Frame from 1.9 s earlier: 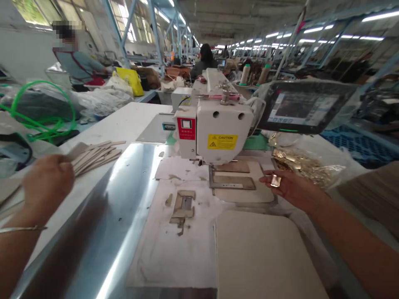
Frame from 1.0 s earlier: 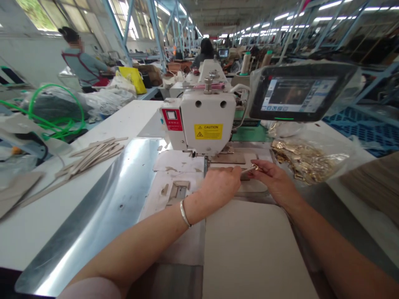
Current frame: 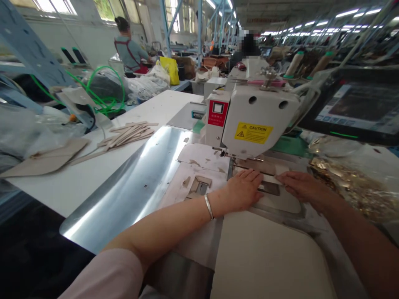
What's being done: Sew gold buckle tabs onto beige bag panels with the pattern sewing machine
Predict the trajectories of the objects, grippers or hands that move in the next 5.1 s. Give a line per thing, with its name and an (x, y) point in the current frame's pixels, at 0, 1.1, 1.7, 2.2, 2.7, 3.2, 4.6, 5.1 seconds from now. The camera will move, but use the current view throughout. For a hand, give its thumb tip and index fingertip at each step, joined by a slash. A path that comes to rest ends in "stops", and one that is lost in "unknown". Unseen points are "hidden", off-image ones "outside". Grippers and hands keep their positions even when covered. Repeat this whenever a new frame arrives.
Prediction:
beige fabric strip: (267, 178) (263, 175) (269, 177) (270, 175) (270, 176) (268, 177) (259, 175) (240, 169)
gold buckle: hidden hidden (278, 178) (280, 175) (279, 178) (278, 180) (282, 182) (260, 176)
beige bag panel: (273, 195) (273, 195) (273, 195) (273, 195) (273, 195) (273, 195) (265, 191) (244, 184)
left hand: (264, 194)/(264, 177) (259, 189)/(256, 173) (263, 190)/(264, 175) (263, 189)/(264, 175) (263, 190)/(264, 175) (264, 190)/(265, 176) (244, 183)/(234, 171) (225, 179)/(216, 167)

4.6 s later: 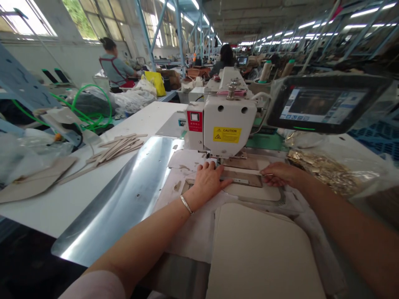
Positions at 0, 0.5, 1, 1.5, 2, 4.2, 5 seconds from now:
beige fabric strip: (243, 171) (227, 168) (210, 164) (225, 165) (242, 168) hidden hidden
gold buckle: (264, 174) (245, 172) (227, 168) (244, 168) (263, 172) hidden hidden
beige bag panel: (249, 184) (230, 181) (213, 177) (228, 177) (248, 181) hidden hidden
beige bag panel: (263, 256) (263, 256) (263, 256) (263, 256) (263, 256) (310, 277) (255, 180)
left hand: (230, 180)/(221, 171) (214, 178)/(205, 169) (199, 174)/(190, 165) (210, 178)/(205, 168) (223, 184)/(223, 172) (268, 237)/(262, 214) (228, 212)/(239, 202)
right hand: (261, 173)/(263, 174) (243, 170)/(245, 173) (224, 168)/(227, 169) (242, 168)/(243, 169) (260, 170)/(262, 171) (322, 253)/(322, 256) (271, 172)/(270, 170)

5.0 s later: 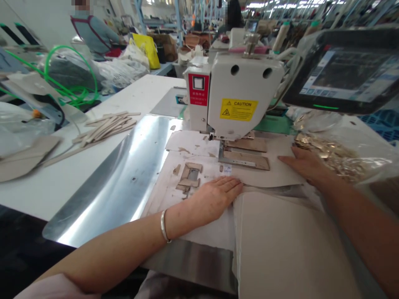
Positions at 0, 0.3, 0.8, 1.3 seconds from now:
beige bag panel: (262, 164) (253, 164) (252, 165) (252, 167)
left hand: (231, 197)/(242, 188) (226, 195)/(234, 183) (227, 190)/(236, 183) (223, 189)/(238, 181)

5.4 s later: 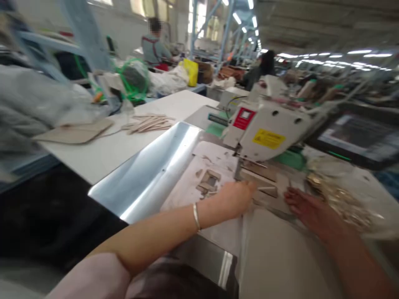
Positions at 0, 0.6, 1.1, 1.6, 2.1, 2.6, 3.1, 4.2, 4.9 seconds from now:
beige fabric strip: (265, 189) (281, 189) (281, 190) (276, 186) (272, 182) stops
gold buckle: hidden (290, 192) (288, 192) hidden hidden hidden (280, 184) (283, 187) (282, 189)
left hand: (246, 195)/(251, 192) (271, 193)/(267, 192) (270, 195)/(267, 194) (271, 193)/(271, 191) (267, 193)/(265, 177) (266, 192)/(264, 176) (266, 190)/(264, 177) (266, 190)/(264, 177) (266, 192)/(266, 183)
right hand: (288, 187)/(283, 190) (286, 192)/(281, 185) (284, 192)/(285, 192) (279, 198)/(271, 187) (276, 179)/(281, 186) (269, 177)/(276, 184) (274, 181)/(286, 189) (280, 183)/(282, 181) (277, 185)/(284, 187)

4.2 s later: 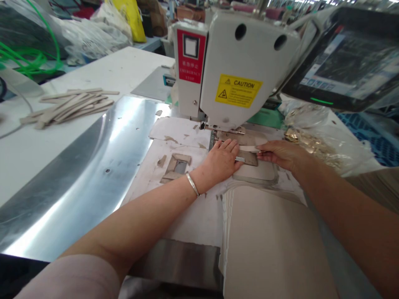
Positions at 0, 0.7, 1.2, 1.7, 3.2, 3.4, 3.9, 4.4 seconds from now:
beige bag panel: (254, 166) (254, 166) (245, 164) (247, 166) (223, 156) (231, 158) (245, 159) (244, 161)
beige fabric strip: (247, 149) (247, 151) (237, 148) (238, 149) (218, 140) (226, 142) (238, 144) (238, 145)
gold buckle: (260, 152) (259, 154) (256, 152) hidden (237, 144) (246, 147) (258, 149) (260, 153)
left hand: (242, 161)/(239, 146) (242, 163)/(241, 152) (222, 158)/(217, 150) (225, 159)/(215, 148) (203, 152)/(194, 142) (208, 156)/(203, 144) (217, 162)/(216, 147) (260, 216)/(249, 192)

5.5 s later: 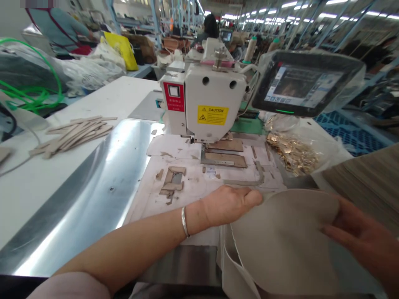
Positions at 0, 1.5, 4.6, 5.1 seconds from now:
beige bag panel: (290, 239) (237, 164) (233, 168) (233, 168)
left hand: (247, 202)/(250, 202) (213, 195)/(216, 181) (92, 140)/(87, 141) unknown

